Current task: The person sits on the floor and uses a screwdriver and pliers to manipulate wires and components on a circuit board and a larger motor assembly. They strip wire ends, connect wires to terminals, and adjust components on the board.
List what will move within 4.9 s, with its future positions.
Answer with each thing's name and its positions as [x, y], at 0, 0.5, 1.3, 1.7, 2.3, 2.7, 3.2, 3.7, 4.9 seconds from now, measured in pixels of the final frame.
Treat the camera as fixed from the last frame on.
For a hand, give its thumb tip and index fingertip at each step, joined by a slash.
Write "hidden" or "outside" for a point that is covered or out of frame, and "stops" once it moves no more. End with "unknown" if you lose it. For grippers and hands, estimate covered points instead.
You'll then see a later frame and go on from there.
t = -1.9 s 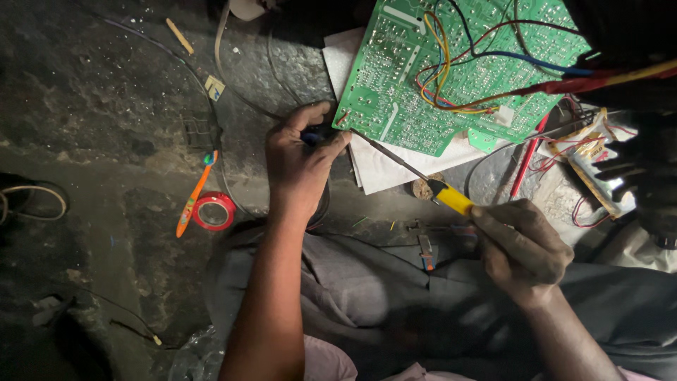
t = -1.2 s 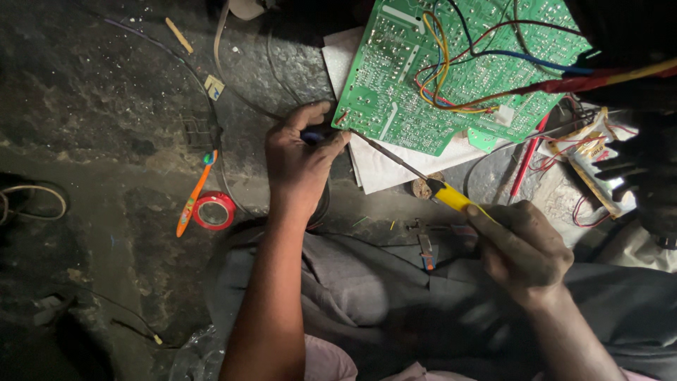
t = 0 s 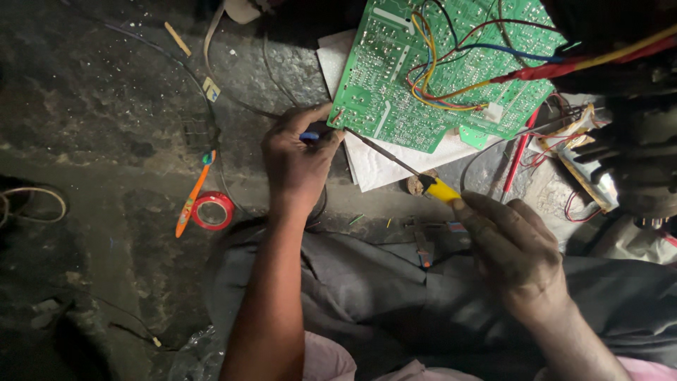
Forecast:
yellow soldering iron: [436, 187] [418, 199] [423, 200] [427, 198] [427, 189] [427, 185] [454, 179] [463, 170] [468, 174]
blue solder spool: [309, 137] [297, 138] [303, 136] [305, 137] [304, 129] [304, 126] [303, 124] [310, 115] [310, 117]
left hand: [341, 131]/[331, 107] [329, 132]/[318, 106] [332, 131]/[324, 106] [334, 130]/[326, 107] [334, 124]/[329, 104] [335, 121]/[328, 101] [335, 118]/[328, 99] [343, 110]/[334, 90] [326, 111]/[328, 87]
right hand: [477, 235]/[458, 203] [456, 260]/[441, 219] [461, 266]/[445, 219] [466, 259]/[448, 218] [459, 230]/[450, 202] [459, 221]/[452, 198] [478, 206]/[490, 190] [490, 198]/[503, 178] [496, 203]/[510, 185]

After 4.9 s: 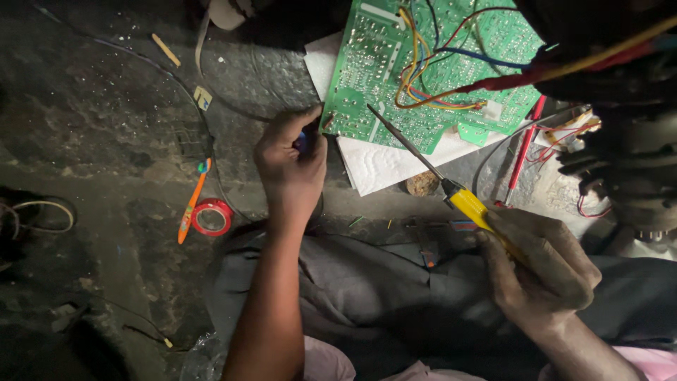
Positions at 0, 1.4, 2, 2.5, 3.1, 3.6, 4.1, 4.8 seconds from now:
yellow soldering iron: [459, 198] outside hidden hidden hidden hidden hidden hidden
blue solder spool: [300, 142] [277, 146] [227, 140] [175, 133] [201, 206] stops
circuit board: [434, 69] [434, 69] [434, 69] [434, 69] [434, 69] [420, 99] [377, 231] [370, 198]
left hand: [317, 133]/[317, 110] [306, 140]/[297, 109] [236, 92]/[236, 94] [210, 109]/[192, 92] [315, 55]/outside [297, 52]/outside [230, 144]/[215, 101] [205, 163]/[214, 136]
right hand: [488, 228]/[501, 211] outside outside outside [567, 107]/[596, 49] [548, 105]/[588, 58] [464, 250]/[494, 237] [485, 229]/[499, 222]

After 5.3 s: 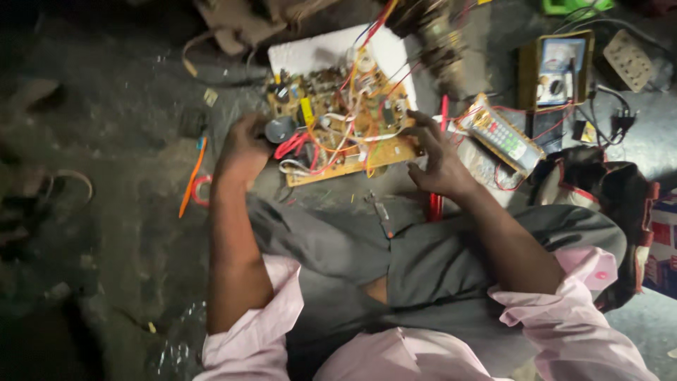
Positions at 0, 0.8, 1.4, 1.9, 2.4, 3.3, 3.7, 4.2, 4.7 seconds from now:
circuit board: [344, 125] [334, 118] [338, 108] [353, 107] [360, 118] [361, 98] stops
wire cutter pliers with red and blue handles: [380, 210] [380, 210] [380, 210] [380, 210] [380, 210] [380, 207] [393, 211] [374, 281] [504, 121]
left hand: [272, 137]/[274, 120] [286, 121]/[285, 110] [290, 114]/[291, 107] [305, 112]/[305, 105] [301, 93]/[291, 113] [245, 95]/[224, 86] [243, 127]/[212, 109] [347, 184]/[354, 188] [309, 11]/outside
right hand: [415, 163]/[406, 137] [375, 97]/[377, 64] [387, 92]/[387, 81] unknown

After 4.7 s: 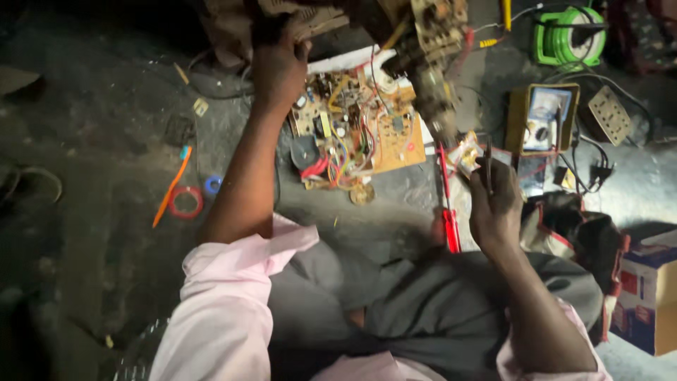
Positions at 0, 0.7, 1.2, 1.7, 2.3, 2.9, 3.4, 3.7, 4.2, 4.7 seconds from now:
wire cutter pliers with red and blue handles: [489, 169] [391, 142] [293, 144] [280, 90] [279, 89] [278, 91] [286, 95] [275, 113] [277, 106] [270, 83]
thin beige twin wire: hidden [316, 52] [308, 39] [302, 37] [302, 38] [302, 38] [302, 41] [301, 40] [291, 35] [289, 32]
left hand: [311, 38]/[298, 18] [293, 84]/[296, 65] [271, 64]/[271, 54] [268, 70]/[268, 42] [267, 74]/[266, 45] [265, 74]/[263, 47] [259, 79]/[258, 54] [255, 78]/[259, 57] [249, 59]/[253, 52] [248, 53]/[256, 44]
right hand: [470, 177]/[476, 168] [392, 165]/[397, 151] [298, 170]/[289, 170] [280, 107]/[290, 109] [280, 105]/[294, 106] [279, 104]/[295, 109] [281, 106]/[294, 121] [282, 116]/[286, 131] [265, 128]/[277, 120] [264, 96]/[266, 80]

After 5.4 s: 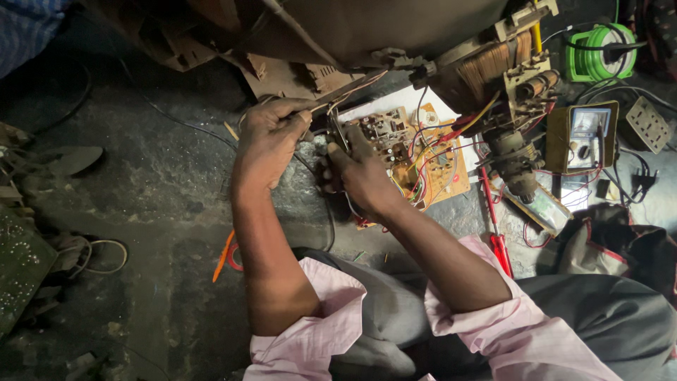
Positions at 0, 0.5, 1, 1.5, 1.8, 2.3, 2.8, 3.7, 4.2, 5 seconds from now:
wire cutter pliers with red and blue handles: [341, 140] [340, 139] [342, 138] [347, 162] [343, 154] [343, 135] [343, 135] [418, 253] [487, 258] [520, 230]
thin beige twin wire: [349, 90] [349, 90] [348, 90] [349, 89] [346, 88] [348, 87] [347, 88] [346, 77] [366, 85] [405, 88]
small plug connector with wire stub: [307, 135] [306, 135] [305, 135] [304, 134] [303, 130] [303, 131] [302, 132] [234, 190] stops
left hand: [309, 115]/[315, 105] [308, 115]/[315, 106] [306, 118]/[314, 109] [304, 113]/[312, 106] [302, 107]/[310, 100] [304, 108]/[311, 103] [303, 108]/[311, 103] [295, 113]/[274, 97] [363, 112]/[363, 90] [396, 102]/[399, 99]
right hand: [329, 148]/[330, 143] [330, 146]/[331, 139] [334, 136]/[331, 148] [337, 161]/[334, 162] [328, 174]/[337, 161] [335, 142]/[339, 132] [334, 141]/[338, 139] [414, 264]/[409, 258] [480, 275]/[477, 257] [500, 243]/[491, 240]

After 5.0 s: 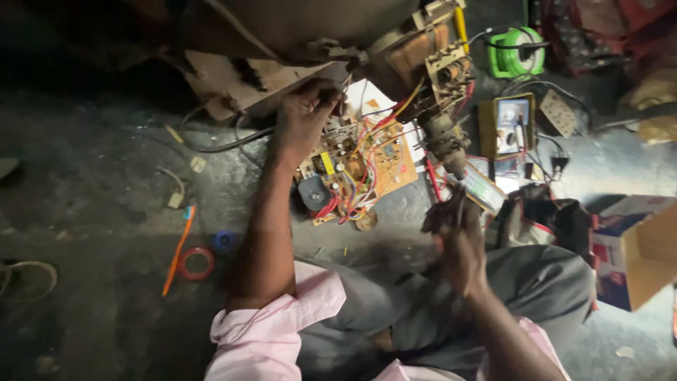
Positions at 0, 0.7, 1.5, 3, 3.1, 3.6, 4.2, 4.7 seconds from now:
wire cutter pliers with red and blue handles: [459, 210] [427, 175] [400, 144] hidden hidden [401, 126] [400, 118] [398, 119]
thin beige twin wire: [345, 85] [353, 88] [361, 91] [369, 90] [367, 88] [356, 79] stops
left hand: [338, 99]/[341, 96] [360, 135]/[355, 132] [381, 118]/[376, 109] [380, 121]/[387, 103] [378, 123]/[387, 106] [386, 113]/[386, 98] [384, 101]/[386, 95] [382, 103]/[384, 98]
right hand: [443, 223]/[436, 221] [394, 158]/[410, 131] [399, 148]/[397, 137] [402, 125]/[391, 116] [404, 123]/[396, 115] [402, 140]/[414, 122] [399, 140]/[399, 127] [397, 140]/[394, 131]

